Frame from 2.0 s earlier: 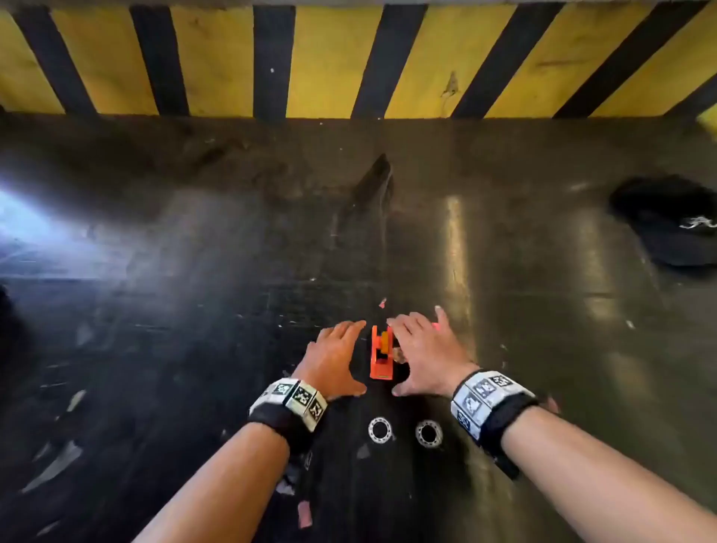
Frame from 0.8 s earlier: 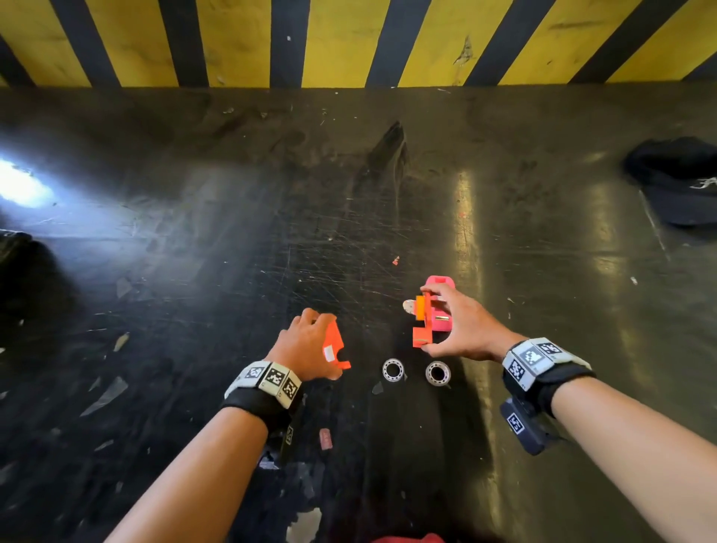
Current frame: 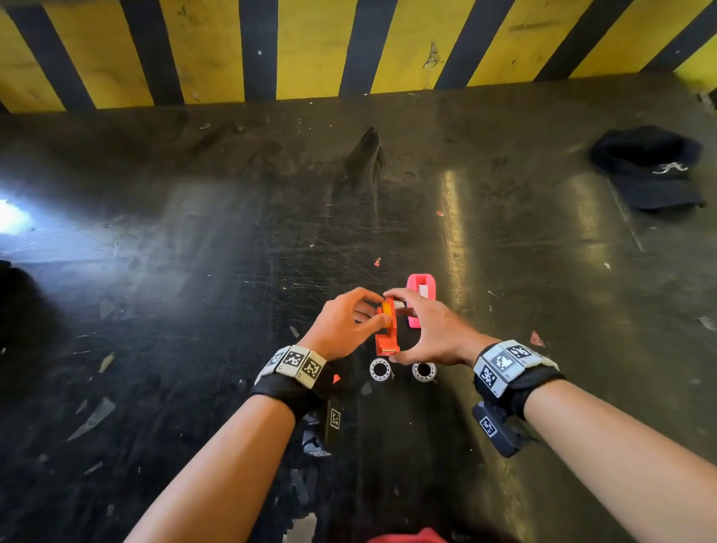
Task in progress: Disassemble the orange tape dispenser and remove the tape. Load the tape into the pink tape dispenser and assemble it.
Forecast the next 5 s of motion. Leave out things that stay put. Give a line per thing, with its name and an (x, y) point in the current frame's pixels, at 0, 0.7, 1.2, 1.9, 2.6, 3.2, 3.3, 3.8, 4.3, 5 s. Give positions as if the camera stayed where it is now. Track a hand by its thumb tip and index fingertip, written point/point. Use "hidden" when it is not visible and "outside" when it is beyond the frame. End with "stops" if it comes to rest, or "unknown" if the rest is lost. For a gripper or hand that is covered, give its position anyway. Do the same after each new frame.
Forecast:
orange tape dispenser body: (389, 335) (401, 333) (411, 331) (393, 331) (390, 327) (413, 327) (413, 327) (411, 329) (407, 330) (402, 326)
orange dispenser side panel: (335, 378) (335, 378) (335, 378) (335, 378) (325, 344) (390, 315) stops
yellow tape roll: (387, 313) (351, 350) stops
clear tape roll: (381, 369) (381, 369) (379, 351) (389, 309) (386, 308) (409, 304) (409, 304) (408, 306) (403, 307) (399, 303)
left hand: (387, 318)/(381, 302) (360, 356)/(357, 335) (383, 361)/(384, 341) (386, 320)/(381, 285) (346, 365)/(321, 321) (391, 346)/(390, 286) (392, 344)/(391, 284) (393, 351)/(390, 290) (392, 353)/(394, 287) (395, 306)/(396, 279)
right hand: (387, 359)/(384, 297) (403, 360)/(396, 301) (409, 357)/(407, 295) (391, 356)/(388, 295) (387, 350)/(385, 299) (413, 346)/(408, 292) (412, 347)/(408, 292) (411, 350)/(407, 294) (407, 350)/(403, 296) (400, 352)/(404, 285)

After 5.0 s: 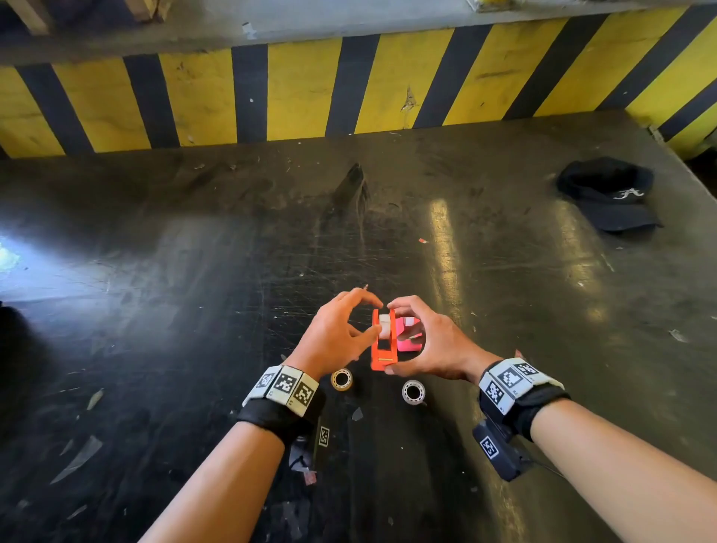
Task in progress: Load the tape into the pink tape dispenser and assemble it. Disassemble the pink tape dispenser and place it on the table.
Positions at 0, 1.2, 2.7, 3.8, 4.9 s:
orange tape dispenser body: (388, 348) (391, 354) (389, 348) (377, 323) (377, 323)
orange dispenser side panel: (375, 339) (379, 345) (374, 341) (368, 313) (368, 313)
clear tape roll: (384, 326) (387, 337) (383, 333) (371, 316) (371, 316)
clear tape roll: hidden hidden hidden (410, 316) (403, 341)
pink tape dispenser: (409, 329) (409, 329) (409, 329) (408, 326) (412, 346)
left hand: (380, 329)/(380, 303) (387, 371)/(387, 364) (387, 368)/(373, 308) (377, 357)/(361, 289) (404, 353)/(403, 322)
right hand: (387, 373)/(388, 309) (390, 378)/(386, 323) (392, 378)/(383, 310) (406, 355)/(406, 296) (410, 385)/(410, 310)

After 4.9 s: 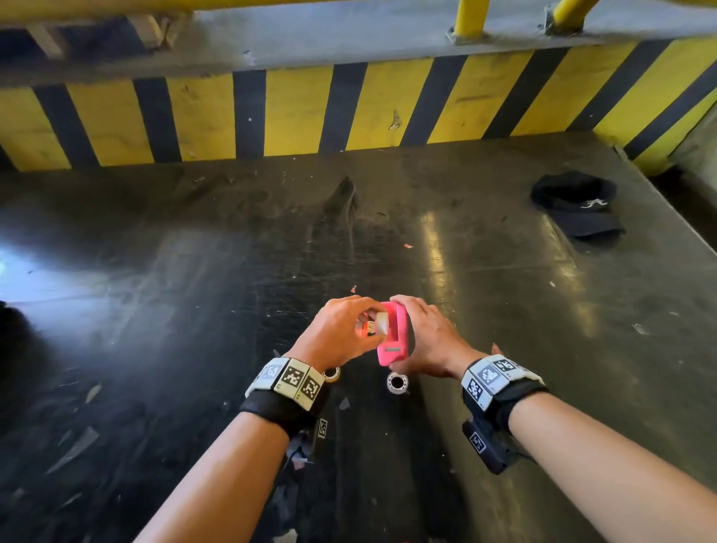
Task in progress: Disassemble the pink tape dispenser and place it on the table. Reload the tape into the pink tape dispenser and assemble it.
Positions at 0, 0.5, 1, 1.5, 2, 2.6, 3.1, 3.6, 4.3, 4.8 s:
clear tape roll: (398, 383) (398, 383) (398, 383) (398, 383) (398, 383) (390, 369) (372, 333) (379, 329) (380, 308) (388, 305)
clear tape roll: (382, 324) (364, 310) (363, 310) (370, 317) (365, 378) stops
pink tape dispenser: (393, 334) (392, 318) (392, 313) (392, 313) (392, 313) (392, 313) (392, 313) (392, 313) (393, 318) (389, 319)
clear plastic spindle: hidden (371, 316) (371, 317) (374, 319) (397, 333) (406, 334) (385, 331) (386, 328) (374, 311) hidden
left hand: (384, 337)/(384, 310) (367, 327)/(365, 301) (366, 325)/(364, 301) (372, 332)/(369, 307) (366, 386)/(363, 368) (392, 381)/(397, 356) (376, 346)/(374, 314) (380, 341)/(381, 311) (378, 316)/(380, 296) (387, 315)/(388, 293)
right hand: (391, 369)/(392, 301) (392, 348)/(393, 295) (376, 313)/(376, 308) (371, 323)/(374, 319) (400, 337)/(405, 337) (410, 335)/(413, 335) (389, 335)/(392, 331) (384, 330)/(387, 328) (395, 350)/(394, 292) (389, 348)/(388, 290)

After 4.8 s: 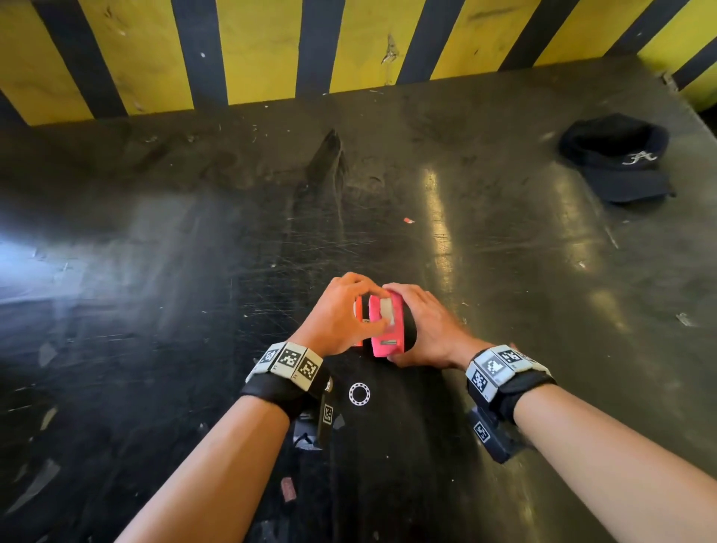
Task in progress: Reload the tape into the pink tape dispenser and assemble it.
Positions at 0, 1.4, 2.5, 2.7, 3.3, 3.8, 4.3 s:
yellow tape roll: (321, 384) (321, 384) (321, 384) (321, 384) (320, 384) (309, 377) (283, 329)
clear tape roll: (387, 311) (383, 325) (392, 311) stops
clear tape roll: (358, 394) (358, 394) (358, 394) (358, 394) (358, 394) (344, 379) (314, 323)
pink tape dispenser: (388, 324) (381, 337) (392, 318) (389, 320) (389, 312) stops
left hand: (385, 325)/(386, 295) (382, 334)/(379, 330) (335, 361)/(344, 337) (327, 395)/(328, 349) (321, 396)/(327, 365) (312, 388)/(313, 360) (287, 336)/(280, 316)
right hand: (389, 361)/(386, 287) (381, 373)/(381, 309) (394, 354)/(392, 285) (394, 355)/(387, 289) (353, 392)/(350, 371) (343, 395)/(332, 377) (308, 332)/(305, 315)

